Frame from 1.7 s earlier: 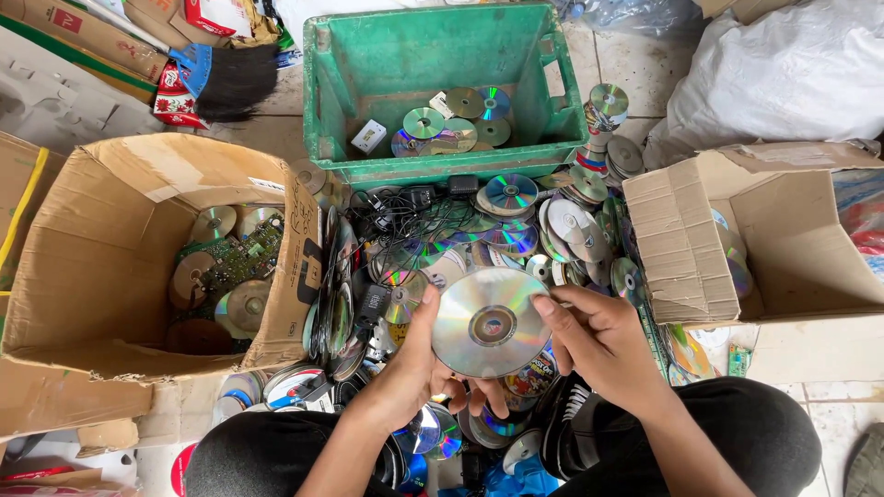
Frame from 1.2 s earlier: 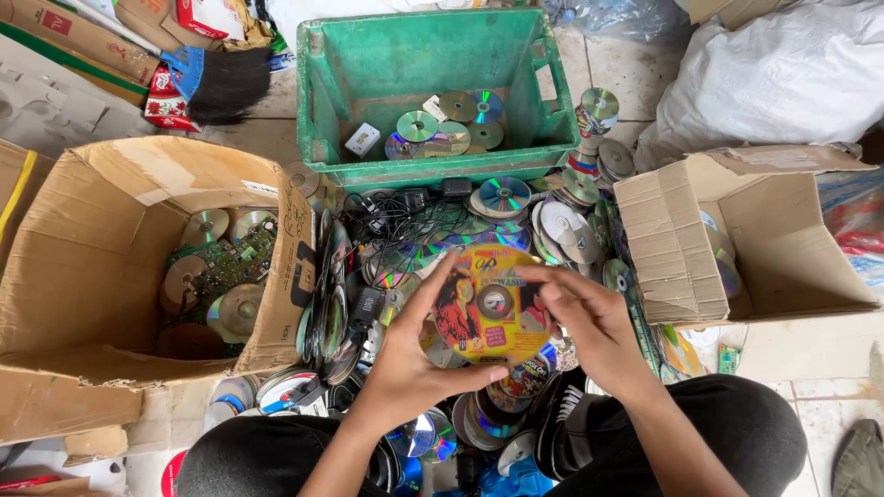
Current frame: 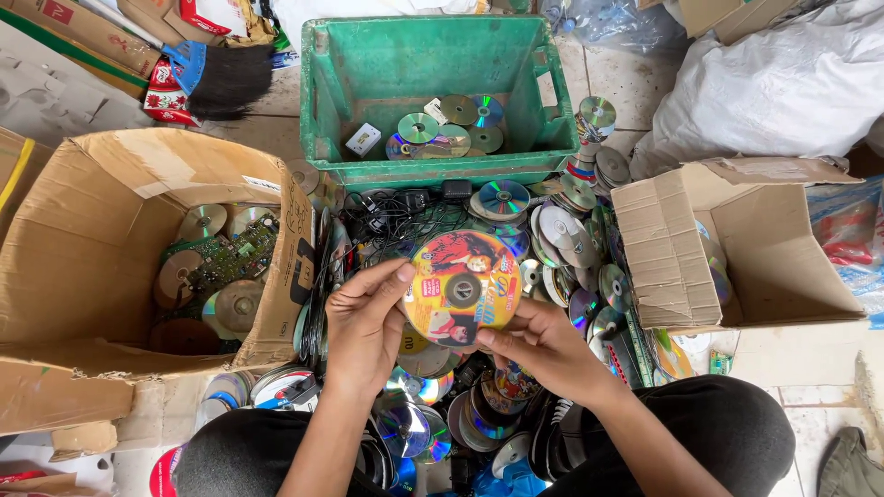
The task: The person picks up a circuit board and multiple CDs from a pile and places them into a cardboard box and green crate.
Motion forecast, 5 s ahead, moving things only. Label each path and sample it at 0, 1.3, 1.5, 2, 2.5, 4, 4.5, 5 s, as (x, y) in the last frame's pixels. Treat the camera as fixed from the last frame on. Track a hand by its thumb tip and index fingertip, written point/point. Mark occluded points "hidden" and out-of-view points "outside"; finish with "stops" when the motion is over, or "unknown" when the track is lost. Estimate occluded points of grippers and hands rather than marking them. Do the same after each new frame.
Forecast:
yellow and red printed CD: (463, 290) (564, 293) (625, 292) (825, 309) (765, 289) hidden hidden hidden
left hand: (411, 274)/(405, 258) (530, 331)/(517, 240) (597, 329)/(586, 239) (800, 307)/(794, 255) (752, 293)/(736, 266) (382, 290)/(391, 271) (381, 280)/(390, 260) (393, 258)/(400, 245)
right hand: (482, 340)/(469, 322) (563, 361)/(586, 227) (615, 360)/(645, 239) (786, 356)/(864, 282) (756, 315)/(803, 298) (451, 282)/(443, 284) (435, 264)/(433, 260) (427, 255)/(429, 254)

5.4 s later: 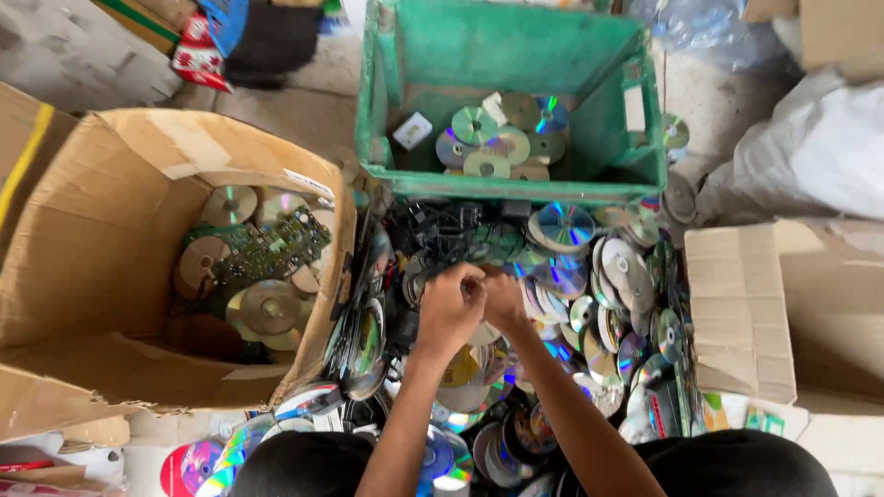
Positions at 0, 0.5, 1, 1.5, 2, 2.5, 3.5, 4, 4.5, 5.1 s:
white Max-Pro disc with purple underside: hidden hidden (498, 292) (580, 399) (624, 437) (621, 429) (627, 425) (626, 439) (613, 411) (571, 429)
left hand: (482, 288)/(489, 277) (465, 297)/(473, 287) (484, 317)/(461, 285) (529, 391)/(523, 354) outside/(576, 381) outside/(571, 370) outside/(568, 383) (574, 459)/(559, 440) (568, 449)/(552, 393) (526, 404)/(514, 378)
right hand: (475, 287)/(478, 287) (472, 290)/(476, 298) (528, 287)/(526, 284) (643, 410)/(655, 356) (668, 473)/(696, 400) (669, 464)/(692, 391) (675, 443)/(696, 377) (680, 413)/(684, 382) (682, 412)/(703, 356) (605, 466)/(597, 433)

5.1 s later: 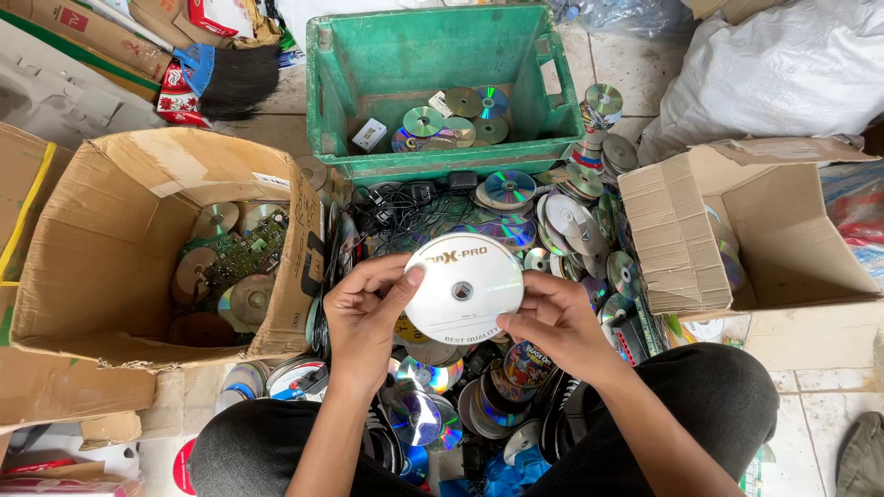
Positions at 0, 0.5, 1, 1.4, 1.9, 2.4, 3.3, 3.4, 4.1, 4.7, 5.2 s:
white Max-Pro disc with purple underside: (463, 290) (468, 285) (473, 281) (473, 270) (456, 275) (450, 268) (457, 267) (452, 266) (409, 250) (316, 263) (239, 301)
left hand: (419, 271)/(409, 254) (420, 274)/(412, 250) (426, 277)/(415, 247) (439, 282)/(421, 239) (414, 274)/(453, 261) (439, 288)/(432, 257) (439, 286)/(438, 272) (432, 290)/(446, 278) (348, 313)/(304, 248) (242, 302)/(166, 302) (217, 299)/(200, 303)
right hand: (498, 319)/(488, 293) (507, 316)/(499, 285) (514, 311)/(505, 278) (512, 305)/(505, 267) (473, 326)/(461, 322) (503, 295)/(479, 295) (497, 288)/(480, 263) (502, 271)/(476, 265) (415, 262)/(408, 249) (267, 263)/(263, 245) (251, 238)/(246, 247)

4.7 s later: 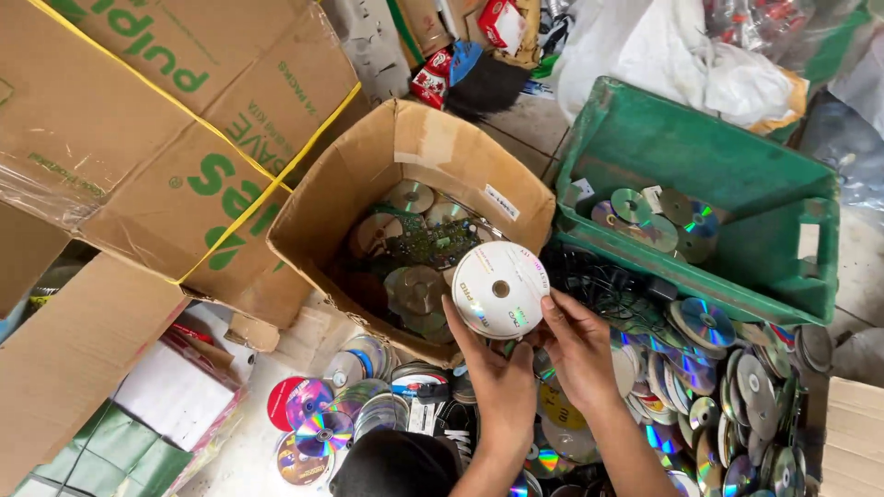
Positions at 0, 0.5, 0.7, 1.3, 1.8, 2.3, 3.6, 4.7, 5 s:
white Max-Pro disc with purple underside: (500, 289) (408, 280) stops
plain off-white CD: hidden hidden hidden hidden hidden hidden hidden (630, 378) (647, 373)
left hand: (530, 339)/(448, 292) (491, 314)/(447, 296) (492, 312)/(464, 298) (634, 358)/(625, 349) (845, 485)/(857, 471) (769, 466)/(772, 457) (657, 371)/(657, 366) (645, 380)/(628, 360) (643, 370)/(626, 356)
right hand: (547, 305)/(539, 281) (524, 265)/(501, 264) (524, 278)/(512, 274) (667, 359)/(661, 355) (854, 483)/(844, 478) (856, 487)/(853, 472) (664, 364)/(663, 352) (637, 364)/(637, 357) (661, 357)/(662, 351)

